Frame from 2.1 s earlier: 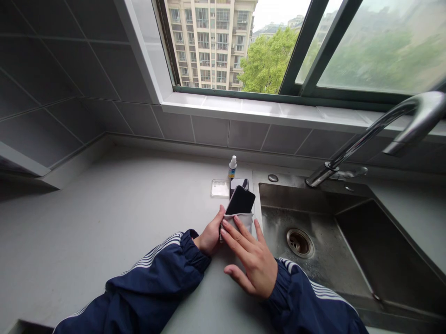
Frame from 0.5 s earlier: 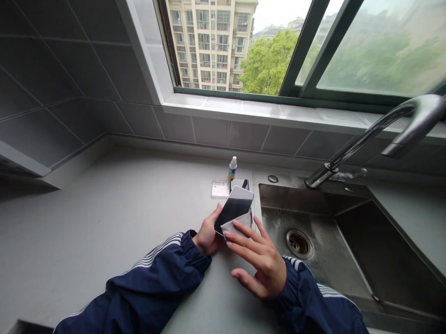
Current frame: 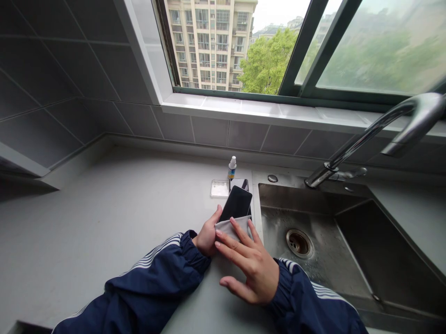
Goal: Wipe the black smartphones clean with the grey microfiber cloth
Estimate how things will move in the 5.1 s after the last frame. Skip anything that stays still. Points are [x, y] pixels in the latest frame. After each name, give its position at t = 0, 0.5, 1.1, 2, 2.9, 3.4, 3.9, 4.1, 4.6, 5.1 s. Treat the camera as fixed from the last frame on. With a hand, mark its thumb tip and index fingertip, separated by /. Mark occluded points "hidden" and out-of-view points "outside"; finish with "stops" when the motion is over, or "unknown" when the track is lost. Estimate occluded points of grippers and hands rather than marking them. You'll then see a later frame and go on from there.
black smartphone with pale rim: [234, 212] [238, 212] [243, 230] [238, 222] [214, 195] [216, 196] stops
large black smartphone: [237, 184] [237, 184] [237, 184] [237, 184] [237, 184] [237, 184] [237, 184] [237, 184] [237, 184] [239, 202]
grey microfiber cloth: [233, 229] [234, 228] [255, 212] [258, 209] [251, 220] [249, 222] [247, 225] [253, 236] [256, 239] [256, 231]
left hand: [222, 205]/[251, 224] [227, 209]/[247, 222] [235, 219]/[253, 221] [226, 209]/[253, 226] [208, 189]/[219, 192] [219, 195]/[217, 192] unknown
right hand: [223, 280]/[217, 244] [226, 267]/[224, 230] [246, 236]/[255, 208] [257, 226]/[263, 201] [258, 222]/[254, 213] [256, 223]/[250, 217] [255, 223]/[249, 218] [258, 220]/[252, 216] [256, 217]/[257, 209] [251, 207]/[254, 198]

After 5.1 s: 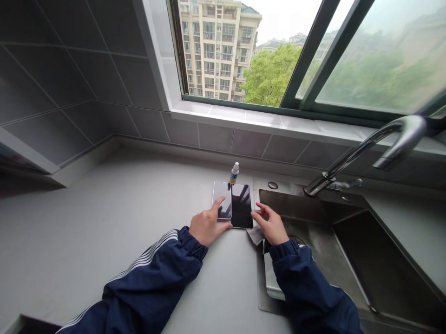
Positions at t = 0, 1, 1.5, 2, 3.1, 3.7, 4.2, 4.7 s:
large black smartphone: [242, 206] [251, 201] [232, 215] [233, 216] [236, 223] [232, 221] [229, 219] [233, 225]
grey microfiber cloth: [256, 236] [264, 237] [247, 257] [263, 238] [240, 222] [241, 211] [233, 243] [243, 214]
right hand: [252, 212]/[255, 204] [253, 215]/[253, 218] [238, 235]/[234, 231] [262, 215]/[258, 214] [248, 234]/[240, 224] [244, 231]/[239, 216] [237, 253]/[230, 254] [248, 230]/[241, 219]

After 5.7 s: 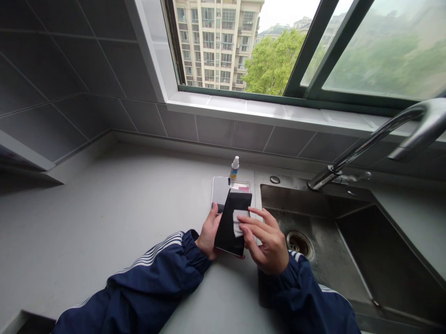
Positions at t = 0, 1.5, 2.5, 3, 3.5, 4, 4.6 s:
large black smartphone: [233, 222] [234, 220] [239, 228] [240, 229] [236, 223] [244, 236] [246, 244]
grey microfiber cloth: [240, 223] [241, 224] [249, 212] [246, 219] [239, 227] [259, 214] [254, 220]
left hand: [218, 204]/[245, 211] [236, 225]/[239, 214] [228, 213]/[253, 225] [227, 214]/[253, 230] [223, 209]/[242, 204] [237, 227]/[254, 219] [243, 241]/[258, 228]
right hand: [246, 230]/[239, 227] [248, 222]/[248, 228] [256, 214]/[262, 220] [247, 218]/[245, 222] [239, 227]/[239, 222] [260, 211]/[254, 215] [251, 217]/[260, 208]

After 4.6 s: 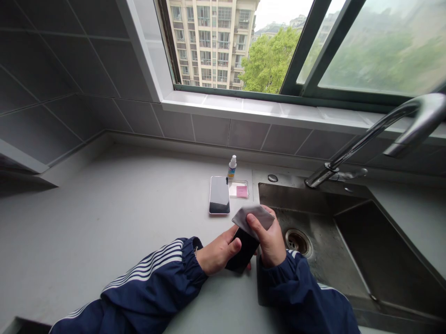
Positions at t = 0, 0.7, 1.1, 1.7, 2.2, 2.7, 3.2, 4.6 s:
large black smartphone: [244, 243] [233, 222] [231, 222] [237, 233] [234, 224] [237, 234] [235, 228] [233, 226]
grey microfiber cloth: [252, 219] [240, 216] [236, 222] [244, 202] [231, 212] [236, 208] [246, 202] [237, 224]
left hand: [240, 241]/[256, 227] [216, 207]/[242, 207] [214, 205]/[236, 203] [226, 213]/[248, 210] [219, 208]/[242, 206] [224, 213]/[244, 206] [221, 210]/[244, 207] [213, 205]/[245, 209]
right hand: [248, 216]/[258, 207] [245, 219]/[263, 201] [243, 230]/[234, 225] [243, 222]/[246, 199] [229, 241]/[228, 213] [232, 236]/[234, 209] [247, 220]/[247, 201] [251, 233]/[237, 226]

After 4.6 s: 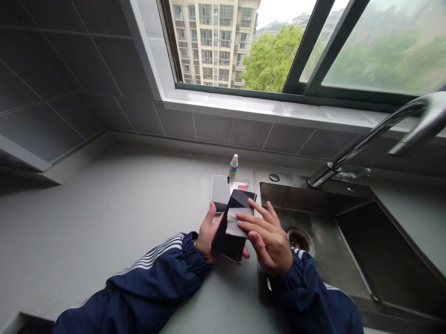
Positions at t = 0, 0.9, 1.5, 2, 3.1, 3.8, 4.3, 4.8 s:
large black smartphone: [234, 225] [233, 220] [231, 218] [232, 223] [229, 216] [234, 225] [237, 228] [233, 219]
grey microfiber cloth: [238, 223] [233, 231] [230, 244] [240, 213] [227, 242] [237, 215] [244, 203] [232, 212]
left hand: [214, 204]/[246, 208] [214, 202]/[241, 203] [213, 202]/[240, 201] [215, 204]/[241, 204] [210, 203]/[234, 200] [217, 205]/[240, 204] [219, 208]/[242, 206] [214, 204]/[238, 202]
right hand: [252, 232]/[238, 225] [244, 246]/[230, 233] [243, 267]/[226, 249] [251, 232]/[240, 217] [236, 270]/[223, 247] [240, 236]/[233, 218] [250, 224]/[244, 204] [229, 243]/[230, 213]

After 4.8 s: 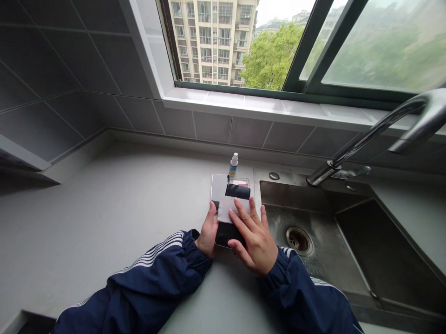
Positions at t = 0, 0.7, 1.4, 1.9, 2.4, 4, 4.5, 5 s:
large black smartphone: [233, 217] [241, 232] [238, 224] [239, 225] [237, 220] hidden hidden [233, 220]
grey microfiber cloth: [232, 211] [253, 197] [242, 203] [245, 200] [239, 208] [240, 229] [238, 233] [238, 239]
left hand: [214, 202]/[238, 200] [230, 219]/[242, 209] [226, 209]/[249, 213] [229, 209]/[253, 220] [225, 206]/[252, 216] unknown
right hand: [230, 241]/[230, 211] [242, 229]/[248, 199] [239, 227]/[233, 210] [240, 226]/[236, 205] [235, 239]/[226, 217] [234, 264]/[226, 239] [228, 268]/[223, 241] [225, 275]/[221, 246]

